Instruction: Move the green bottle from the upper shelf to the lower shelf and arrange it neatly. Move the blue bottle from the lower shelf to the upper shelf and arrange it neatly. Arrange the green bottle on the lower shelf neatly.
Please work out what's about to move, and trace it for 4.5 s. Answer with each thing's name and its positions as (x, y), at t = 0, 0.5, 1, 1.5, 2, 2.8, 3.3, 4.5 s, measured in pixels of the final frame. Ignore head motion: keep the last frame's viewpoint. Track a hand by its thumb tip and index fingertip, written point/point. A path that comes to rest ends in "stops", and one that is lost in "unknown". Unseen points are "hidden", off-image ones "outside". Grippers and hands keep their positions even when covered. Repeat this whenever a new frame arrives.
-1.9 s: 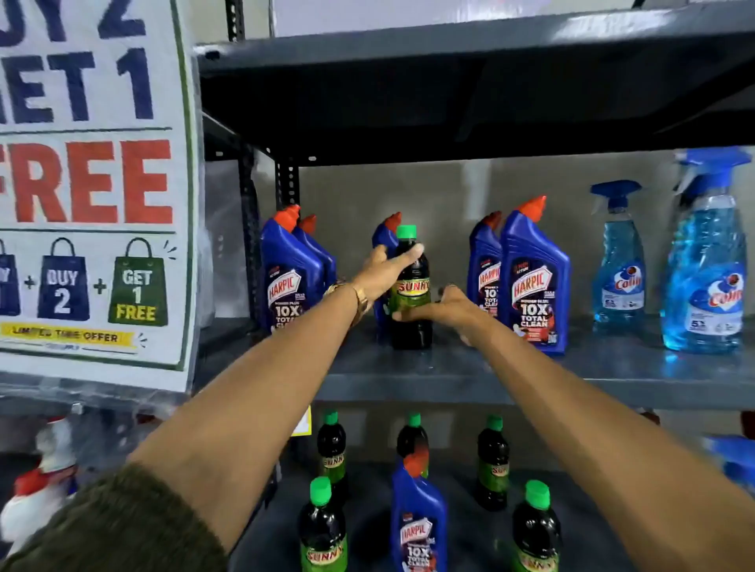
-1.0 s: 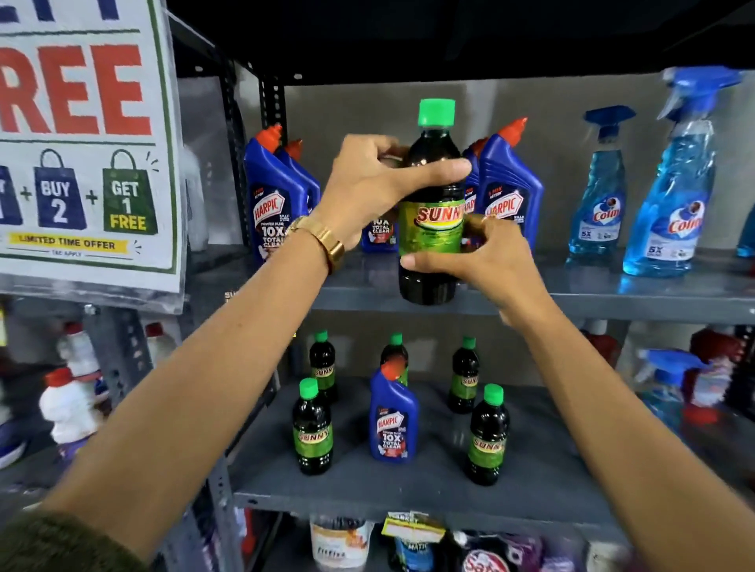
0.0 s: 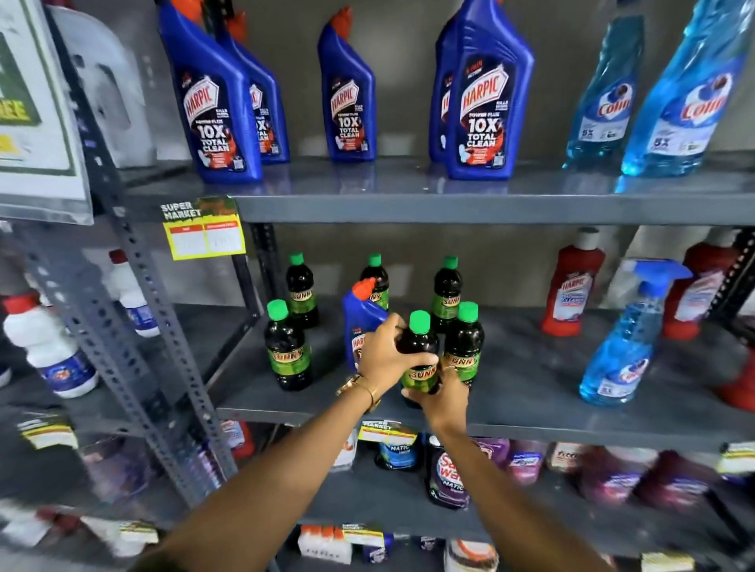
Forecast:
dark Sunny bottle with green cap: (419, 360) (411, 349) (363, 344) (363, 344) (363, 344) (363, 344) (363, 344) (415, 354)
blue Harpic toilet cleaner bottle: (361, 327) (361, 327) (361, 327) (354, 344) (322, 280) (343, 83) (340, 101) (345, 120)
left hand: (444, 358)/(409, 338) (421, 355)/(402, 332) (381, 318)/(348, 294) (363, 346)/(354, 330) (330, 272)/(326, 246) (344, 36)/(339, 29) (334, 56)/(332, 59) (430, 366)/(406, 333)
right hand: (401, 394)/(426, 369) (401, 395)/(432, 360) (350, 387)/(372, 370) (331, 379)/(369, 370) (315, 325)/(345, 294) (331, 110)/(363, 107) (332, 127)/(363, 118) (400, 384)/(425, 369)

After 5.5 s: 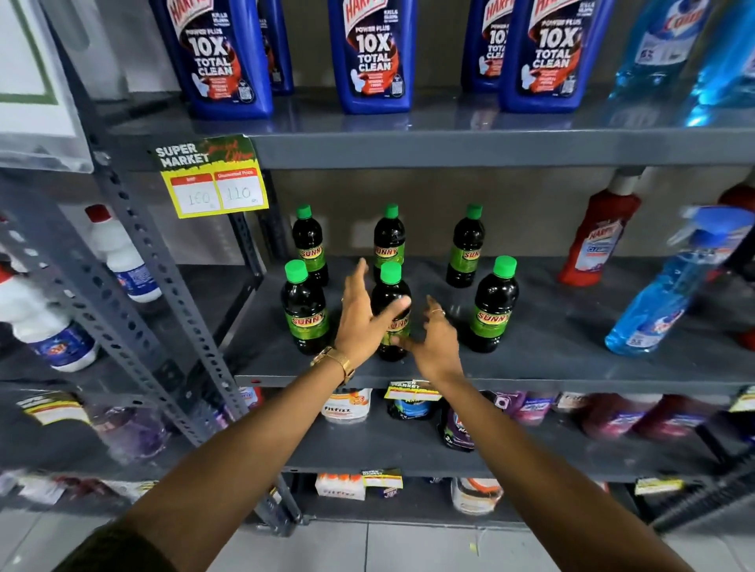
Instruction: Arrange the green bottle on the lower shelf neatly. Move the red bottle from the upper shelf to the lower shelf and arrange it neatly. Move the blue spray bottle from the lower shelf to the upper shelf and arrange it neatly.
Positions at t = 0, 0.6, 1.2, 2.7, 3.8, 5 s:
red Harpic bottle with white cap: hidden outside outside outside (752, 287) (738, 288)
left hand: (412, 301)/(367, 263) outside outside outside outside/(721, 267) (709, 322)/(685, 299)
right hand: (391, 339)/(431, 295) outside outside outside (731, 318)/(737, 299) (665, 345)/(679, 329)

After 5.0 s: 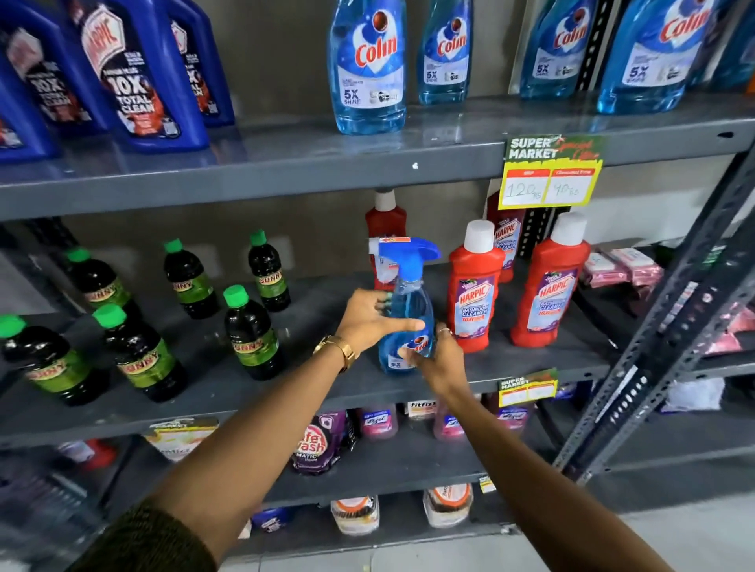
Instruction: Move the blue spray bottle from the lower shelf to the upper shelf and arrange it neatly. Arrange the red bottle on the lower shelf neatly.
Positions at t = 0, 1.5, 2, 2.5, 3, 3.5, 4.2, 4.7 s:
red Harpic bottle with white cap: (473, 290) (473, 290) (473, 290) (473, 290) (473, 290) (471, 291) (420, 300) (413, 299)
blue Colin spray bottle: (407, 313) outside outside (528, 9) stops
left hand: (418, 330)/(409, 308) outside outside outside (485, 217)/(494, 203) (481, 294)/(465, 271) (429, 301)/(419, 280) (421, 303)/(411, 281)
right hand: (399, 355)/(419, 336) (517, 38)/(522, 31) (527, 40)/(535, 24) (562, 23)/outside (482, 268)/(478, 250) (471, 328)/(488, 312) (416, 334)/(432, 314) (408, 332)/(423, 312)

